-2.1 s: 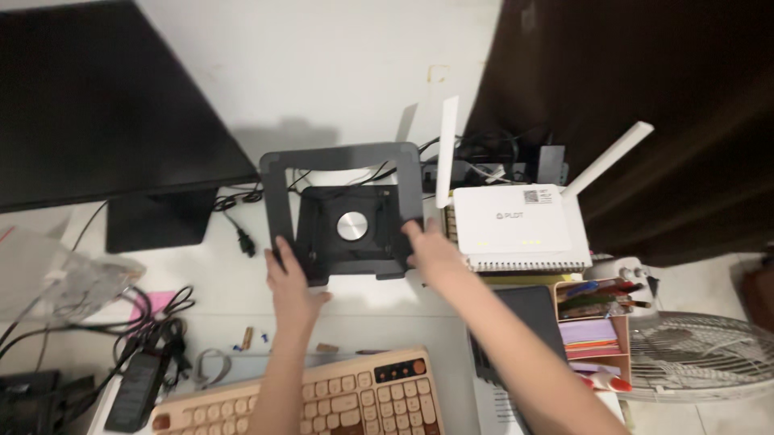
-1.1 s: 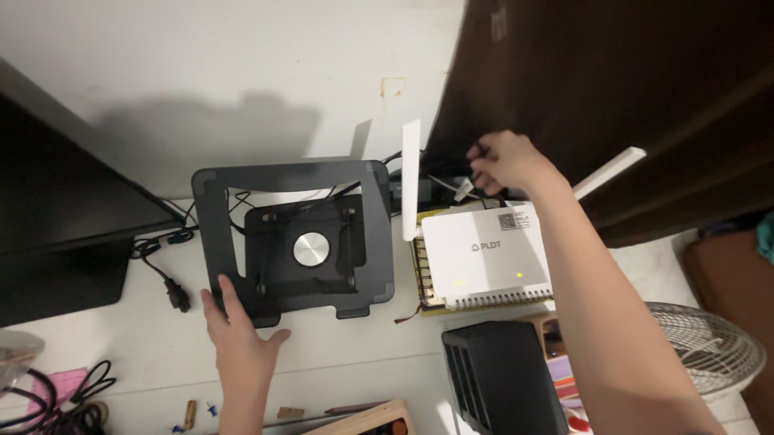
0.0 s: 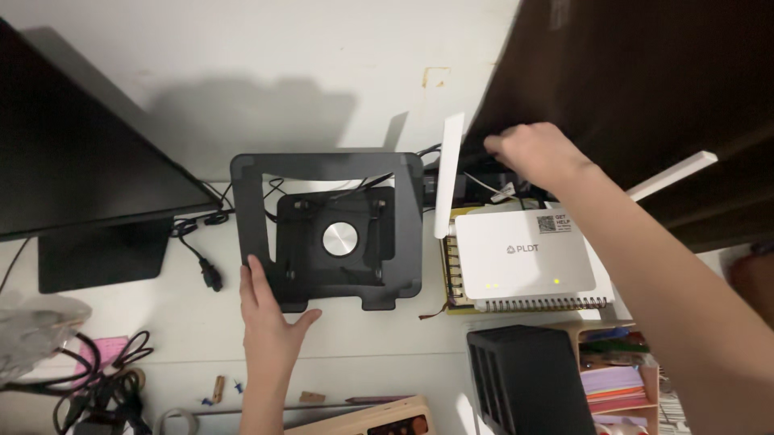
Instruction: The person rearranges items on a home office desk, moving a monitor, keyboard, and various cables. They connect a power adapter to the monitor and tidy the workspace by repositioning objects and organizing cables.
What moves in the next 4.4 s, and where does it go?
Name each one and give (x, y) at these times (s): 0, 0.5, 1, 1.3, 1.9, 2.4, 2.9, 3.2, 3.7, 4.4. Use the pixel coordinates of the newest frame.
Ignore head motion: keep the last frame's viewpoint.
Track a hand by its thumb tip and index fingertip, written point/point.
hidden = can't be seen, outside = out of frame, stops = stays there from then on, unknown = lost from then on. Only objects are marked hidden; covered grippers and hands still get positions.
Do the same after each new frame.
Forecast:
left hand: (320, 313)/(248, 258) (305, 326)/(231, 275) (298, 332)/(227, 286) (306, 334)/(238, 286) (308, 330)/(243, 283) (353, 312)/(312, 260) (406, 290)/(387, 229) (413, 279)/(395, 214) (376, 288)/(358, 232) (277, 283)/(268, 251)
right hand: (500, 158)/(493, 150) (520, 161)/(516, 165) (534, 162)/(552, 150) (535, 174)/(520, 169) (522, 179)/(542, 171) (523, 178)/(536, 169) (539, 160)/(512, 144) (530, 163)/(509, 154) (456, 217)/(452, 208) (369, 293)/(353, 268)

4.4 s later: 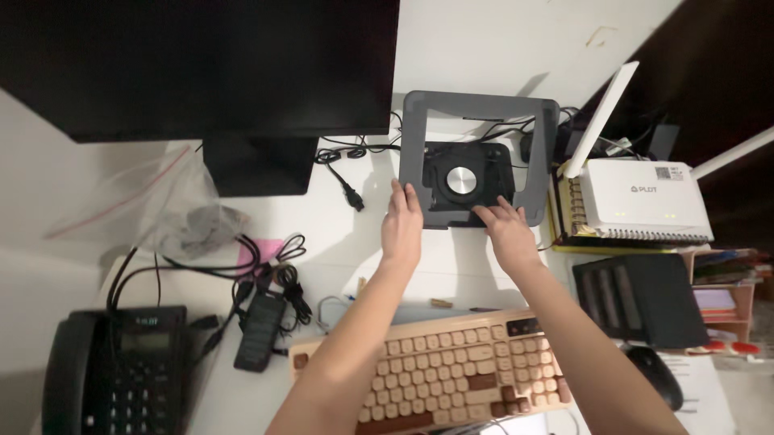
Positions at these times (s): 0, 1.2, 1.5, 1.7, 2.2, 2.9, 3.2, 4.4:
black power cord: (341, 180) (329, 170) (324, 190) (320, 189) (346, 176) (328, 198) (335, 204) (324, 158)
left hand: (402, 214)/(404, 182) (356, 206)/(350, 187) (341, 221)/(339, 218) (335, 228)/(325, 223) (343, 206)/(314, 185) (334, 224)/(323, 211) (341, 248)/(338, 222) (307, 159)/(311, 147)
right hand: (488, 231)/(477, 207) (465, 223)/(468, 197) (414, 212)/(413, 191) (360, 209)/(353, 181) (353, 189)/(344, 188) (343, 222)/(342, 208) (417, 202)/(411, 198) (419, 130)/(419, 124)

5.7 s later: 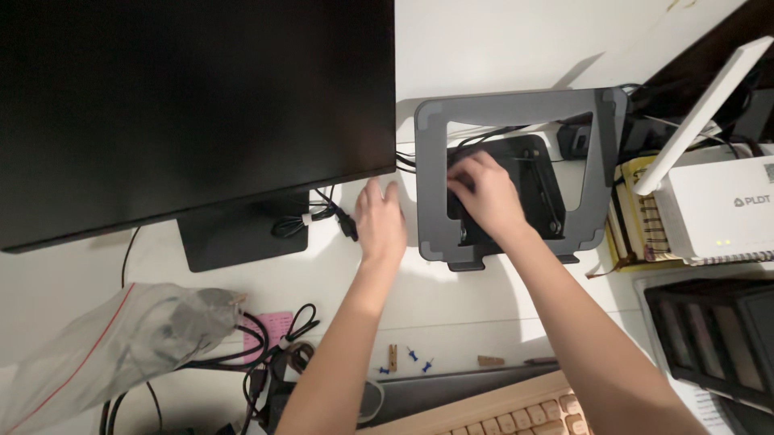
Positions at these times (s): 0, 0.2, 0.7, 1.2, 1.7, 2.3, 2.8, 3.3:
left hand: (393, 211)/(390, 185) (381, 214)/(387, 182) (405, 185)/(405, 151) (426, 239)/(418, 228) (422, 242)/(421, 235) (425, 272)/(418, 259) (404, 276)/(391, 275) (362, 264)/(354, 271)
right hand: (452, 184)/(455, 179) (481, 176)/(476, 167) (462, 166)/(450, 150) (519, 159)/(516, 152) (518, 135)/(533, 117) (505, 185)/(512, 180) (500, 321)/(498, 295) (425, 307)/(420, 269)

